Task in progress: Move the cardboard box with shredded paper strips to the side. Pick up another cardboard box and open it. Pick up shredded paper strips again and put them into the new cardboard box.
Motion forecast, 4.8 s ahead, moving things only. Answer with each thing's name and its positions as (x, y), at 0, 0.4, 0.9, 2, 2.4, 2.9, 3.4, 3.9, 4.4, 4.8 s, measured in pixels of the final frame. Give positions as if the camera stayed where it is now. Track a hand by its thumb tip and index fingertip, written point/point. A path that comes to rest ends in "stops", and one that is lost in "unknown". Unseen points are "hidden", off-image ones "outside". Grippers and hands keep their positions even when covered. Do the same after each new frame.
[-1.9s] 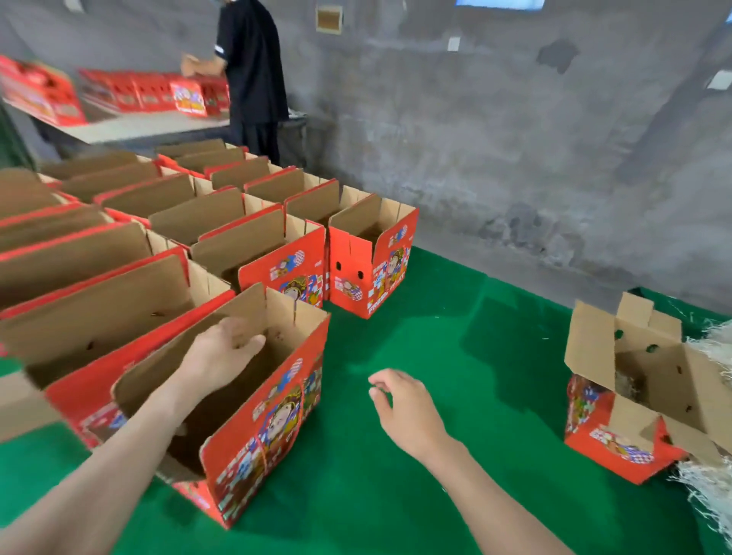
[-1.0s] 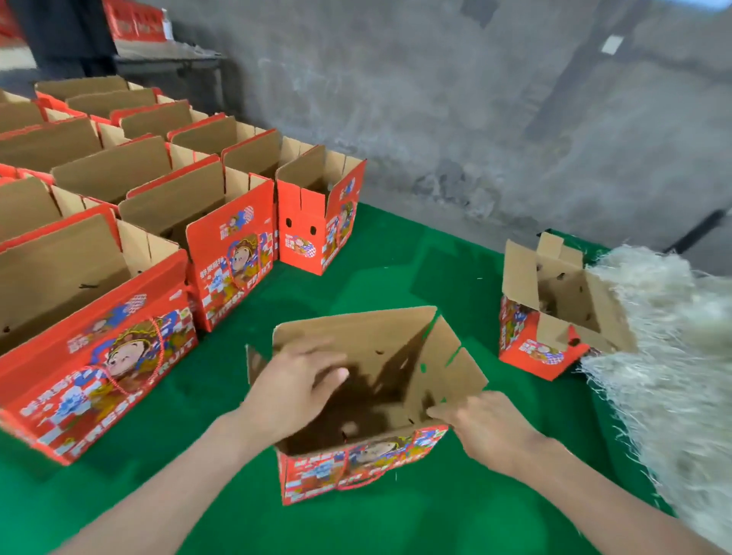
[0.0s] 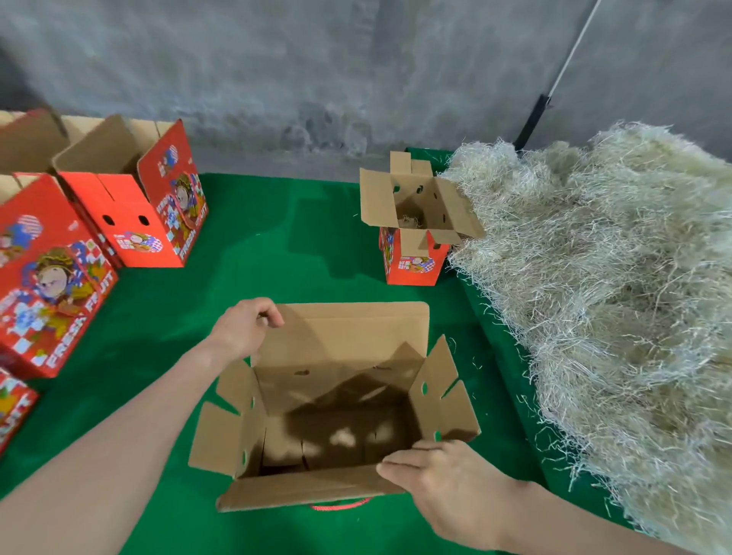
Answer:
red cardboard fruit box: (337, 410) (345, 415) (349, 424) (361, 467) (354, 423) (479, 346) stops
bunch of shredded paper strips: hidden hidden hidden hidden hidden hidden hidden (679, 262) (647, 266) (619, 273)
left hand: (258, 318)/(280, 324) (294, 346)/(303, 320) (314, 375)/(320, 320) (332, 378)/(338, 344) (358, 369)/(360, 339) (467, 328)/(477, 325) (543, 284)/(563, 281) (708, 250)/(670, 260) (669, 289)/(626, 276) (617, 253)/(599, 252)
right hand: (431, 546)/(390, 505) (395, 482)/(379, 425) (410, 475)/(386, 375) (390, 536)/(366, 442) (437, 420)/(439, 376) (681, 326)/(730, 267) (717, 298)/(698, 273) (661, 283)/(664, 274) (706, 274)/(673, 223) (730, 294)/(719, 261)

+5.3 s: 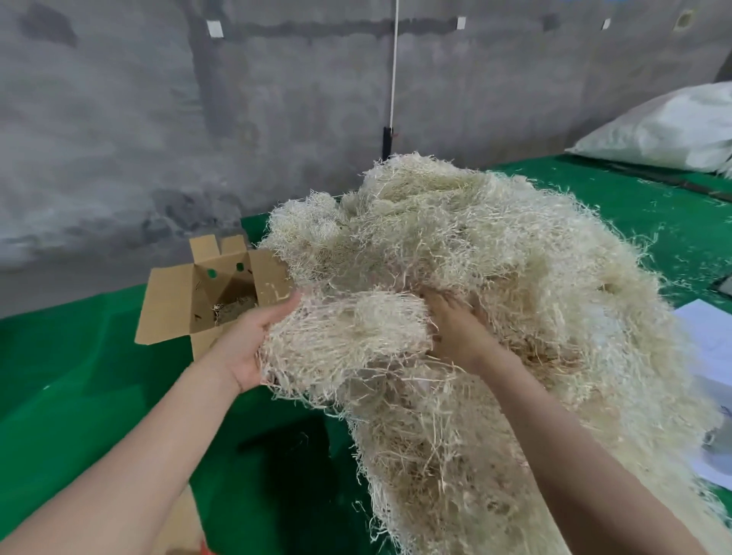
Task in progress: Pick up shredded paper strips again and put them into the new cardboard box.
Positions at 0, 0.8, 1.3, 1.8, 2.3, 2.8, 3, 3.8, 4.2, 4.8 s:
bunch of shredded paper strips: (343, 340) (343, 383) (312, 355) (306, 346) (257, 346) (293, 345) (296, 330) (281, 374) (289, 345) (278, 275)
left hand: (306, 296)/(306, 303) (325, 372)/(328, 365) (319, 320)/(316, 315) (277, 288)/(297, 302) (220, 296)/(257, 306) (264, 307)/(266, 311) (276, 297)/(291, 302) (260, 343)/(272, 328) (263, 292)/(291, 309) (216, 239)/(260, 245)
right hand: (430, 344)/(424, 277) (487, 337)/(471, 326) (350, 376)/(329, 290) (432, 337)/(406, 319) (320, 332)/(322, 327) (387, 360)/(375, 328) (325, 385)/(322, 313) (439, 329)/(419, 316) (356, 335)/(346, 303) (393, 358)/(400, 351)

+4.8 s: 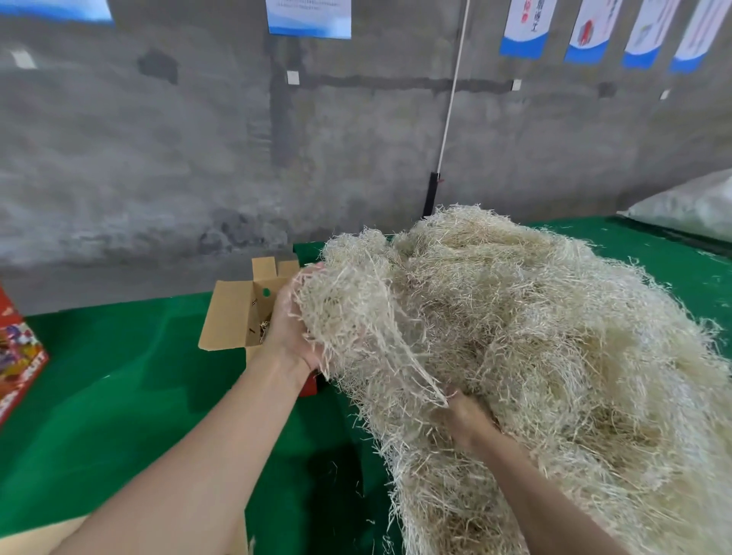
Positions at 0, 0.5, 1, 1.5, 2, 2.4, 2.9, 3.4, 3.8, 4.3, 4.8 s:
bunch of shredded paper strips: (347, 307) (322, 271) (333, 285) (304, 358) (199, 454) (156, 453) (14, 554) outside outside outside outside
left hand: (316, 271)/(346, 280) (283, 231)/(310, 237) (319, 258)/(338, 267) (307, 371)/(295, 357) (203, 481)/(212, 427) (145, 443)/(159, 408) outside/(30, 461) outside outside outside outside
right hand: (438, 401)/(444, 395) (424, 433)/(424, 397) (337, 351)/(329, 363) (435, 367)/(434, 383) (379, 339)/(378, 361) (208, 400)/(185, 401) outside/(21, 476) outside outside/(191, 545) outside outside

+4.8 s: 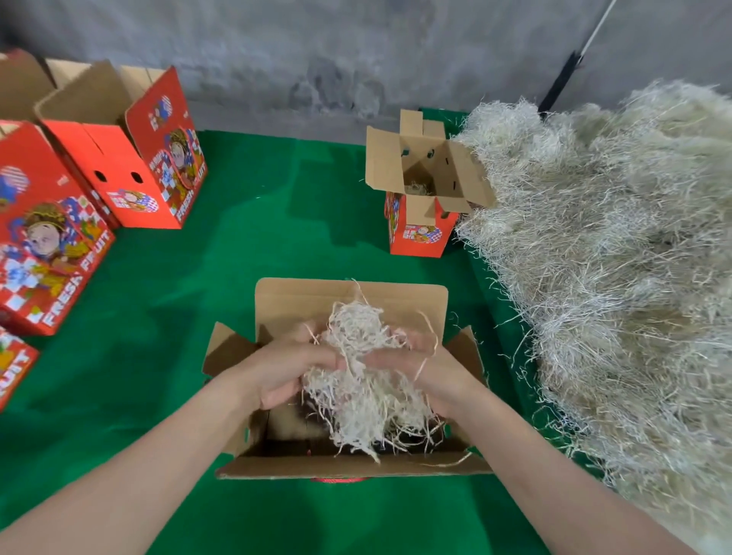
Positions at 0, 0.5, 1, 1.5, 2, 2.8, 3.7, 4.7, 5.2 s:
bunch of shredded paper strips: (366, 381) (379, 366) (381, 374) (400, 352) (380, 358) (374, 361) (362, 363) (340, 350) (343, 371)
left hand: (352, 373)/(348, 330) (301, 339)/(317, 319) (336, 340)/(346, 328) (301, 308)/(319, 284) (365, 356)/(361, 332) (324, 329)/(328, 326) (317, 366)/(300, 314) (295, 362)/(280, 328) (321, 381)/(310, 343)
right hand: (359, 357)/(371, 334) (415, 329)/(409, 325) (372, 352)/(376, 314) (413, 335)/(412, 317) (369, 356)/(374, 328) (392, 342)/(395, 318) (386, 366)/(388, 329) (434, 324)/(427, 330) (375, 360)/(385, 316)

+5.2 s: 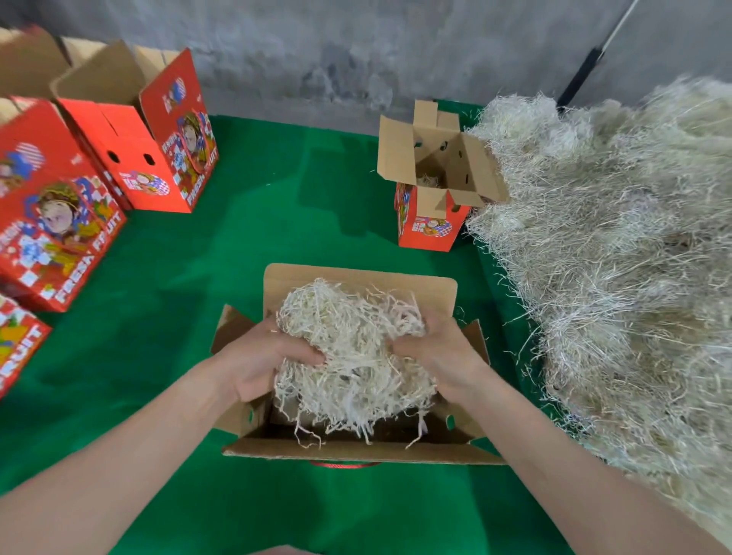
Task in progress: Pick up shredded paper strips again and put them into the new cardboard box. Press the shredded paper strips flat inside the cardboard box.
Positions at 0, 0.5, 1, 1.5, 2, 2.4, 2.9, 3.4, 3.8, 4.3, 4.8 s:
bunch of shredded paper strips: (349, 358) (365, 370) (351, 373) (380, 370) (368, 378) (353, 400) (348, 402) (342, 413) stops
left hand: (327, 367)/(318, 330) (328, 308)/(335, 313) (355, 309)/(346, 313) (361, 321)/(345, 298) (338, 379)/(332, 338) (298, 381)/(302, 351) (297, 374)/(296, 375) (302, 404)/(310, 403) (291, 416)/(299, 393) (272, 440)/(271, 440) (287, 435)/(285, 430)
right hand: (382, 349)/(393, 307) (398, 340)/(399, 300) (420, 359)/(413, 347) (379, 344)/(407, 320) (375, 345)/(404, 337) (419, 389)/(409, 376) (398, 379)/(393, 367) (373, 397)/(360, 396) (411, 438)/(405, 428) (370, 426)/(348, 410) (318, 403)/(285, 387)

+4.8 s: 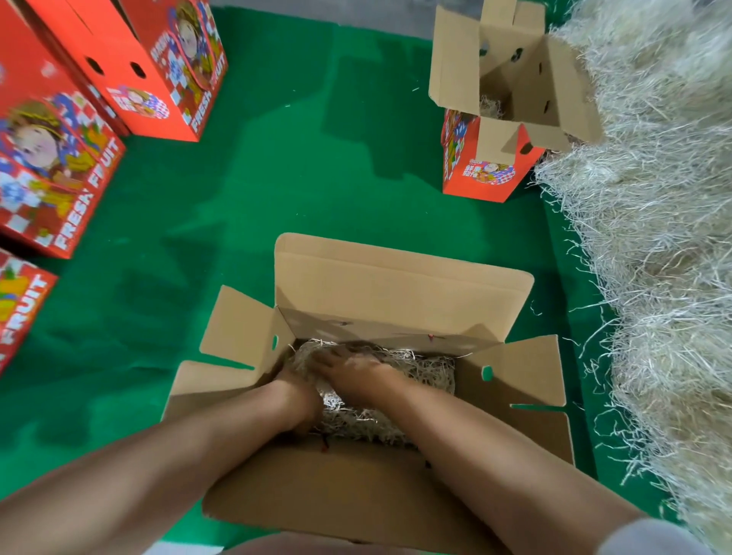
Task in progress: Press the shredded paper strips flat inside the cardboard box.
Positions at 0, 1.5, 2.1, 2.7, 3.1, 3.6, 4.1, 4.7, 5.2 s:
left hand: (308, 416)/(306, 406) (314, 385)/(315, 364) (353, 408)/(387, 403) (388, 419)/(395, 414) (389, 393)/(405, 384) (388, 420)/(424, 387) (383, 390)/(385, 394) (287, 410)/(286, 401) (300, 372)/(312, 370)
right hand: (342, 380)/(306, 358) (425, 407)/(378, 378) (431, 430)/(414, 408) (438, 410)/(422, 391) (435, 413)/(424, 399) (440, 431)/(432, 421) (427, 402)/(414, 392) (404, 426)/(394, 425) (418, 380)/(402, 376)

